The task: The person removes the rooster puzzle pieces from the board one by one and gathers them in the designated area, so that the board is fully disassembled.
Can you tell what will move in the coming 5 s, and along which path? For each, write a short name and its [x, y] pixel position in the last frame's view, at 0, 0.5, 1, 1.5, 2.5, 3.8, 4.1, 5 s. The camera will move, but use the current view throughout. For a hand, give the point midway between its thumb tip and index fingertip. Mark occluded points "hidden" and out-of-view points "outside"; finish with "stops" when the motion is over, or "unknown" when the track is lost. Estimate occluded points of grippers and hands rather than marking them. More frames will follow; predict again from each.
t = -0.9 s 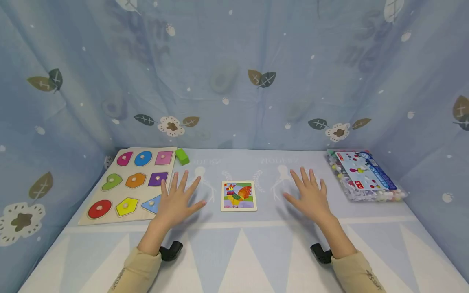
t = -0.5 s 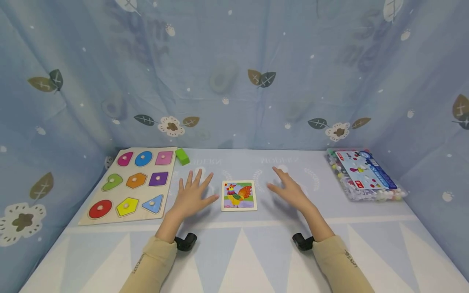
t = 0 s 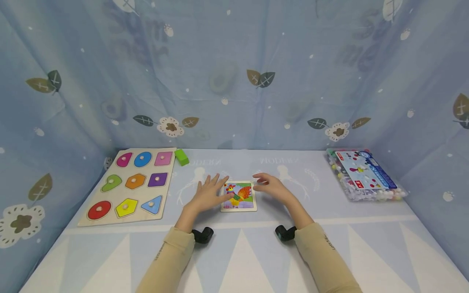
green and orange rooster tail puzzle piece: [247, 187] [247, 187] [246, 187] [246, 187] [247, 185] [274, 179] [279, 177] [300, 175]
left hand: [228, 186] [234, 193] stops
right hand: [251, 183] [247, 188] [246, 190] [245, 189] [245, 186] [273, 176] [279, 175] [301, 172]

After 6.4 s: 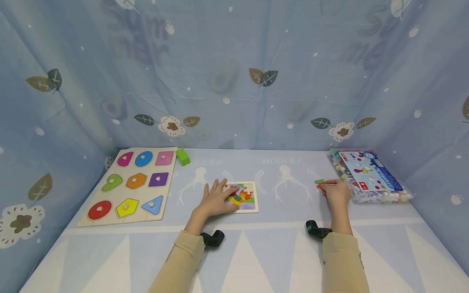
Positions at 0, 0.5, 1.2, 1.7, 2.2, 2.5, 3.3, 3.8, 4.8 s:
light blue, green and red puzzle piece: [240, 186] [240, 186] [240, 186] [240, 186] [240, 186] [240, 186] [240, 186] [239, 186] [250, 180]
right hand: [323, 186] [321, 181] [296, 171] [282, 172] [268, 173] [259, 174] [243, 185] [241, 190] [251, 179]

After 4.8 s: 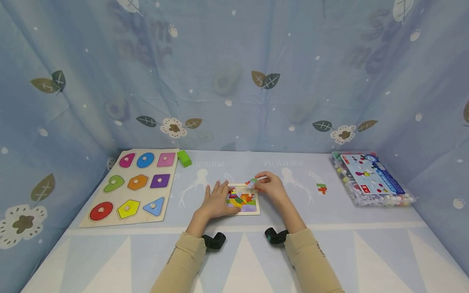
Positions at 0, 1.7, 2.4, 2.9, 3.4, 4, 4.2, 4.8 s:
light blue, green and red puzzle piece: [251, 182] [290, 179] [303, 177] [307, 188] stops
right hand: [252, 181] [292, 178] [306, 177] [311, 185] [313, 185] [303, 177] [296, 176] [281, 176]

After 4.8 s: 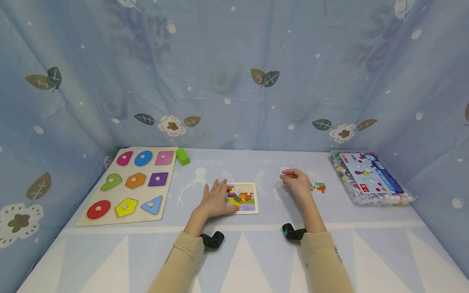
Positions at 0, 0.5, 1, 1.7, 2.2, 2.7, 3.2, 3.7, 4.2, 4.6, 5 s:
rooster head puzzle piece: [230, 189] [230, 189] [230, 189] [230, 189] [229, 189] [229, 187] [232, 183] [246, 182] [260, 181] [271, 182] [279, 179]
right hand: [280, 174] [263, 176] [248, 179] [235, 189] [231, 193] [230, 187] [234, 182] [246, 180] [260, 179] [271, 178] [281, 177]

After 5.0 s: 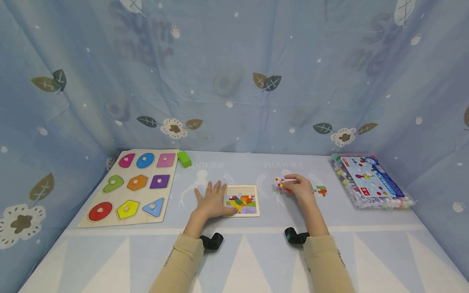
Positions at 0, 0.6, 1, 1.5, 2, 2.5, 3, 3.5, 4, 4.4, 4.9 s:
rooster head puzzle piece: [280, 182] [291, 185] [295, 188] [298, 188] stops
right hand: [283, 180] [293, 182] [299, 184] [302, 185] [301, 183] [291, 178] [278, 178] [267, 180] [255, 188] [250, 201] [251, 199]

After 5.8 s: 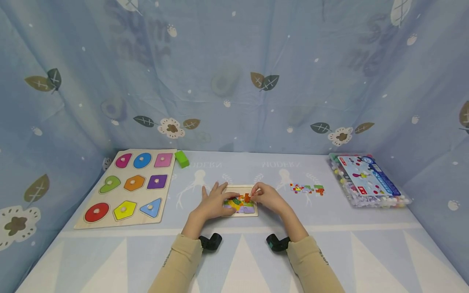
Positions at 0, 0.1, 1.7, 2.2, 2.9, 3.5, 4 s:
orange rooster body puzzle piece: [248, 198] [248, 196] [298, 191] [313, 194] [321, 199] stops
right hand: [250, 197] [250, 195] [301, 189] [316, 193] [325, 200] [323, 192] [310, 183]

